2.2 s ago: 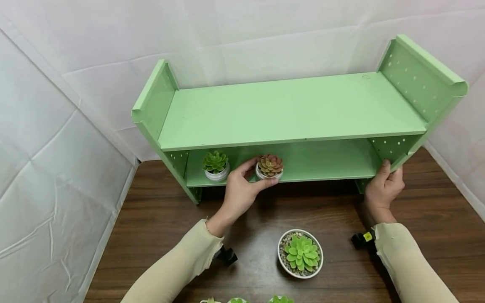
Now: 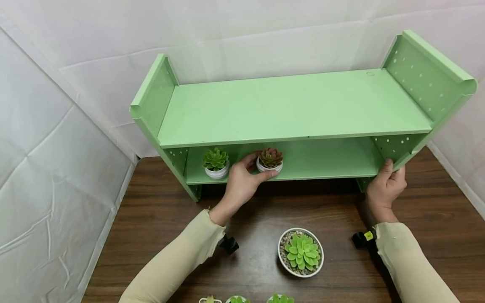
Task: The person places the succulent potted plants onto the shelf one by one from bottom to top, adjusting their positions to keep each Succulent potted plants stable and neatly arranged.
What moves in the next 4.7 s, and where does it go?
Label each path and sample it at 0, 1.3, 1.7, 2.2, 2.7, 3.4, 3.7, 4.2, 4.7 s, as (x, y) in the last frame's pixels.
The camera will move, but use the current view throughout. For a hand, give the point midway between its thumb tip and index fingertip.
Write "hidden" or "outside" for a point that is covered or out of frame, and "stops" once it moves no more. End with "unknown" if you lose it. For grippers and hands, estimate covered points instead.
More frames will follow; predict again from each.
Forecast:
left hand: (270, 161) (269, 162) (267, 164) (263, 168) (257, 173) (254, 184) (260, 195) (270, 205) (277, 215)

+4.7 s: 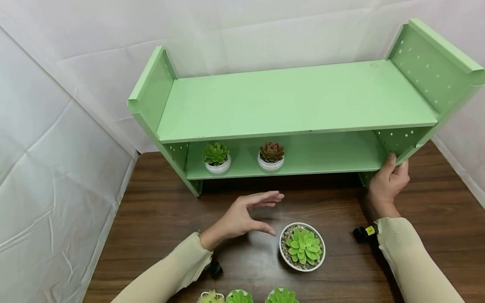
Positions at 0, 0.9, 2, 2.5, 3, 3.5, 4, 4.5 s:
green succulent in large white pot with pebbles: (302, 247) (302, 247) (302, 247) (302, 247) (303, 247) (307, 243) (310, 233) (315, 218)
left hand: (278, 211) (288, 228) (297, 242) (298, 242) (298, 241) (301, 237) (306, 228) (309, 215)

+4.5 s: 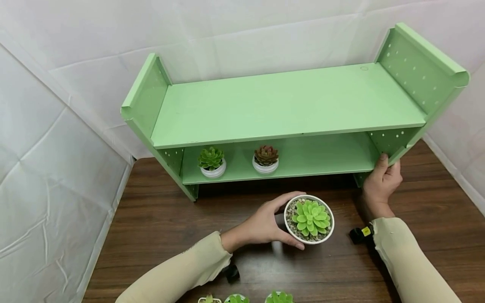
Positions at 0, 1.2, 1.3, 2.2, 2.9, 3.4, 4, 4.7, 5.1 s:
green succulent in large white pot with pebbles: (309, 220) (313, 203) (314, 202) (321, 189) (325, 177) (325, 170) (325, 158) (327, 155) (330, 153)
left hand: (304, 217) (308, 202) (309, 201) (317, 189) (321, 179) (322, 171) (323, 158) (324, 151) (326, 149)

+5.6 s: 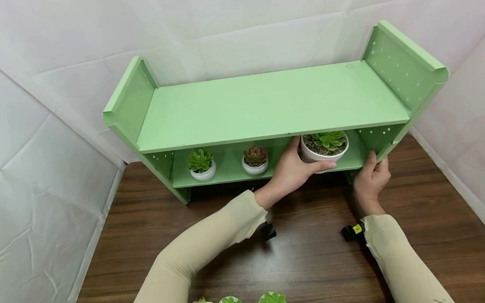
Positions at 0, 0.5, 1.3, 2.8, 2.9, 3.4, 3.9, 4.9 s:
left hand: (320, 144) (323, 142) (321, 142) (301, 181) (298, 186) (272, 211) (224, 231) (200, 290)

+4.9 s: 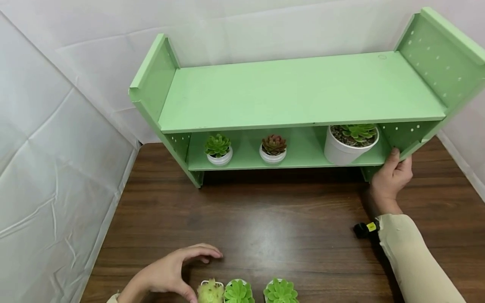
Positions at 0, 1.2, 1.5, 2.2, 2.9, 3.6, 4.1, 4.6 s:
yellow-green succulent in square white pot: (211, 292) (209, 290) (207, 287) (208, 267) (209, 241) (203, 212) (198, 182) (192, 157)
left hand: (212, 272) (217, 287) (215, 283) (213, 263) (216, 240) (210, 209) (203, 181) (200, 158)

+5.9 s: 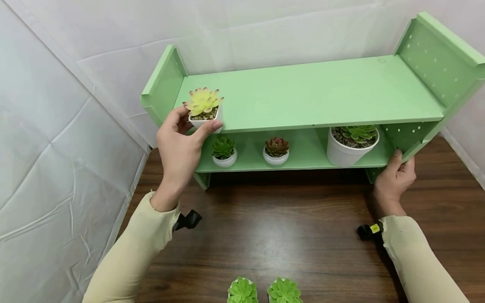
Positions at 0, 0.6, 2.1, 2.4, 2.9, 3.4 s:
yellow-green succulent in square white pot: (205, 109) (211, 105) stops
left hand: (213, 117) (219, 113) (220, 107) (216, 107) (210, 122) (205, 132)

